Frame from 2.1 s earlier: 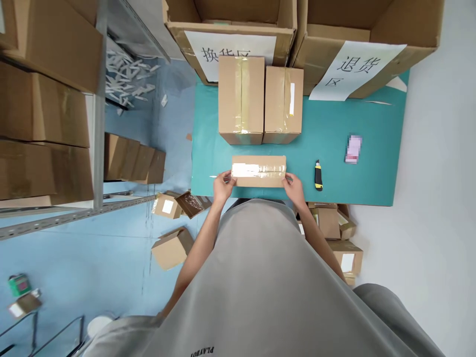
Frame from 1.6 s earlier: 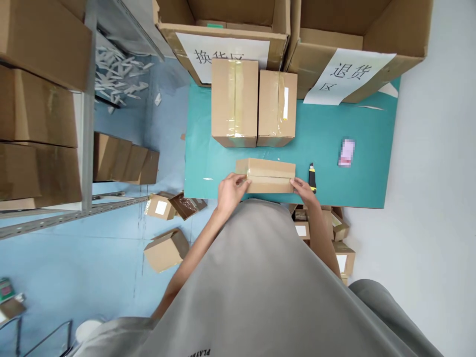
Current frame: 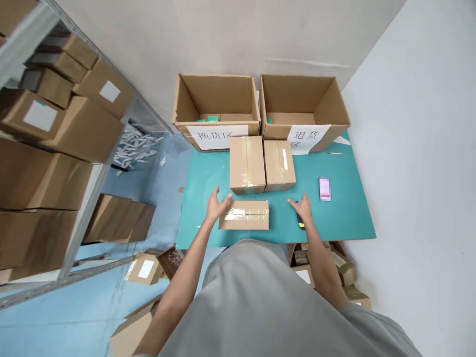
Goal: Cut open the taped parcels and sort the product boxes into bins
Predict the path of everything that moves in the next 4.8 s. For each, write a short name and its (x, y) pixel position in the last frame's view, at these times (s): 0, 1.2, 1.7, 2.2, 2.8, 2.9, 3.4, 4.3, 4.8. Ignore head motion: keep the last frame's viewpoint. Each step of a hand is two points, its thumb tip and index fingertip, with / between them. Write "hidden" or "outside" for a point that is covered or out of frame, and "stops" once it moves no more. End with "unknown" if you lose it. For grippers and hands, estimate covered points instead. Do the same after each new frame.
small taped cardboard parcel: (245, 214) (248, 217) (250, 218) (249, 217) (247, 215) (248, 215) (247, 216) (254, 211) (255, 222)
black and yellow utility knife: (300, 219) (235, 225) (232, 223) (234, 220) (277, 216) (280, 216) (296, 207) (269, 211) (272, 221)
left hand: (232, 194)/(221, 186) (230, 227)/(230, 207) (232, 227)/(231, 207) (229, 226)/(229, 207) (234, 212)/(228, 204) (235, 210)/(229, 204) (234, 211)/(226, 206) (235, 217)/(231, 211) (235, 215)/(237, 212)
right hand: (288, 199)/(301, 193) (236, 225)/(236, 216) (233, 225)/(234, 215) (235, 221)/(241, 218) (276, 218)/(277, 217) (278, 219)/(279, 218) (295, 210)/(297, 208) (269, 211)/(269, 205) (272, 222)/(276, 215)

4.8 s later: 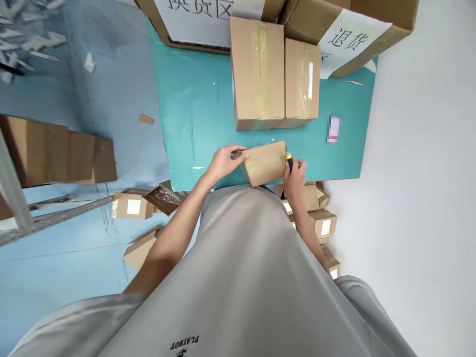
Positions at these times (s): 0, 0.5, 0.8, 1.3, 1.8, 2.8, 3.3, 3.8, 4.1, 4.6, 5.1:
small taped cardboard parcel: (266, 163) (266, 161) (266, 162) (266, 163) (265, 163) (263, 158) (263, 159) (263, 158) (265, 162) (261, 165) (245, 166)
black and yellow utility knife: (290, 163) (258, 174) (254, 175) (247, 176) (252, 185) (288, 164) (288, 165) (288, 165) (291, 169) (301, 165) (276, 161)
left hand: (249, 155)/(248, 151) (247, 157)/(247, 151) (246, 156)/(247, 151) (245, 156)/(246, 151) (244, 155)/(245, 149) (280, 166)/(285, 160) (280, 176)/(286, 161) (282, 176)/(285, 162) (284, 179)/(285, 164) (256, 166)/(248, 146) (216, 174)/(218, 163)
right hand: (288, 164)/(290, 156) (256, 180)/(258, 166) (253, 179)/(255, 166) (253, 187)/(254, 171) (255, 197)/(255, 177) (289, 170)/(289, 158) (290, 172)/(291, 160) (291, 176)/(292, 165) (293, 178)/(297, 164) (300, 164)/(290, 166) (272, 162)/(274, 170)

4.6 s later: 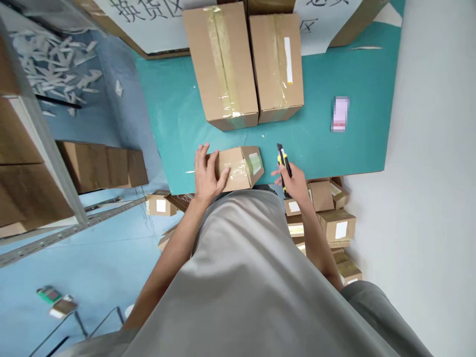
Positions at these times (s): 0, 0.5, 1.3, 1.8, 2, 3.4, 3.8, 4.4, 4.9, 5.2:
small taped cardboard parcel: (237, 168) (221, 170) (229, 167) (228, 166) (229, 166) (232, 166) (230, 165) (283, 149) stops
black and yellow utility knife: (284, 165) (259, 161) (225, 172) (219, 170) (216, 168) (298, 156) (272, 163) (317, 138) (289, 168) (276, 167)
left hand: (229, 170)/(219, 149) (186, 182)/(191, 169) (211, 177)/(214, 162) (211, 178)/(214, 161) (210, 177)/(214, 160) (206, 164)/(199, 157) unknown
right hand: (280, 164)/(274, 166) (254, 162)/(259, 171) (219, 175)/(223, 170) (216, 172)/(221, 167) (218, 169)/(220, 167) (290, 160)/(290, 159) (257, 166)/(264, 165) (307, 143)/(309, 143) (286, 171)/(282, 155) (274, 169)/(271, 154)

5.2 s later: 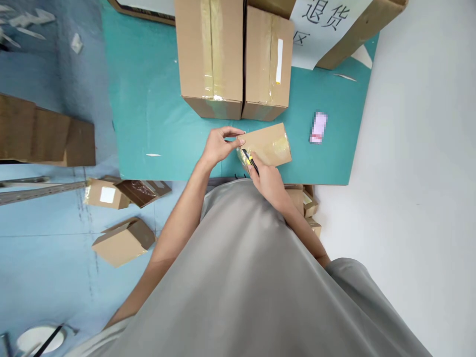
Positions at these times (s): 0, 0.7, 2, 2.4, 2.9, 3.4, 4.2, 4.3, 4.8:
small taped cardboard parcel: (266, 148) (264, 148) (261, 149) (260, 148) (259, 150) (217, 156) (228, 148) stops
black and yellow utility knife: (252, 164) (246, 168) (290, 158) (288, 152) (294, 167) (263, 159) (284, 164) stops
left hand: (245, 142)/(242, 135) (245, 140)/(241, 135) (280, 160)/(285, 151) (280, 160)/(284, 150) (272, 160)/(274, 142) (180, 159)/(183, 150) (201, 154)/(202, 159) (203, 160)/(202, 156) (214, 174)/(207, 151)
right hand: (250, 165)/(249, 150) (246, 174)/(245, 159) (287, 160)/(288, 147) (285, 156)/(289, 144) (291, 167)/(292, 160) (254, 151)/(253, 156) (265, 146)/(266, 138) (255, 147)/(258, 135) (249, 119)/(252, 130)

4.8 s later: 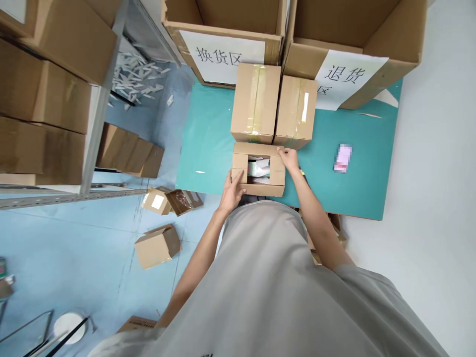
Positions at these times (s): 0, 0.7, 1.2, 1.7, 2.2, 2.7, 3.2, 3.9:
white paper slip: (260, 166) (260, 166) (260, 166) (260, 166) (271, 168) (271, 165) (266, 160) (229, 166)
left hand: (244, 190)/(241, 171) (236, 187)/(225, 176) (248, 172)/(238, 153) (247, 170)/(255, 160) (266, 174)/(269, 166) (265, 166)/(269, 167) (257, 160)/(263, 158) (249, 162)/(251, 152)
right hand: (278, 147)/(279, 157) (281, 178)/(283, 168) (283, 179)/(286, 169) (283, 178)/(284, 167) (284, 175)/(282, 166) (282, 170)/(277, 165) (274, 158)/(274, 161) (274, 171)/(272, 168)

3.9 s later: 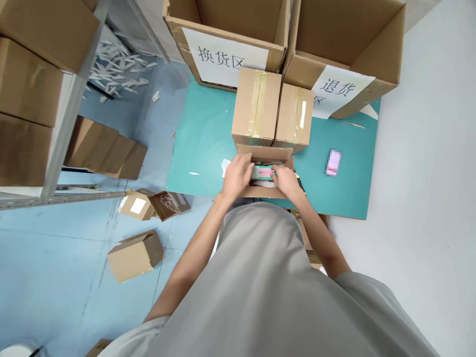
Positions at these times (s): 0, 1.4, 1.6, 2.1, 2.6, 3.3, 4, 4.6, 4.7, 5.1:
green and pink product box: (264, 173) (276, 170) (278, 164) (295, 155) (298, 158) (300, 160) (299, 156) (296, 154) (299, 157) (299, 158)
left hand: (251, 165)/(252, 155) (260, 181)/(257, 162) (258, 179)/(251, 159) (272, 183)/(253, 168) (272, 184)/(256, 173) (272, 180)/(262, 173) (269, 173)/(261, 166) (259, 166)/(265, 172) (264, 169)/(265, 171) (272, 179)/(265, 171)
right hand: (273, 174)/(271, 171) (271, 178)/(266, 158) (273, 174)/(275, 151) (303, 141)/(296, 130) (301, 139)/(296, 129) (300, 135)/(295, 132) (304, 136)/(299, 128) (306, 135)/(299, 124) (305, 136)/(298, 127) (304, 137)/(296, 129)

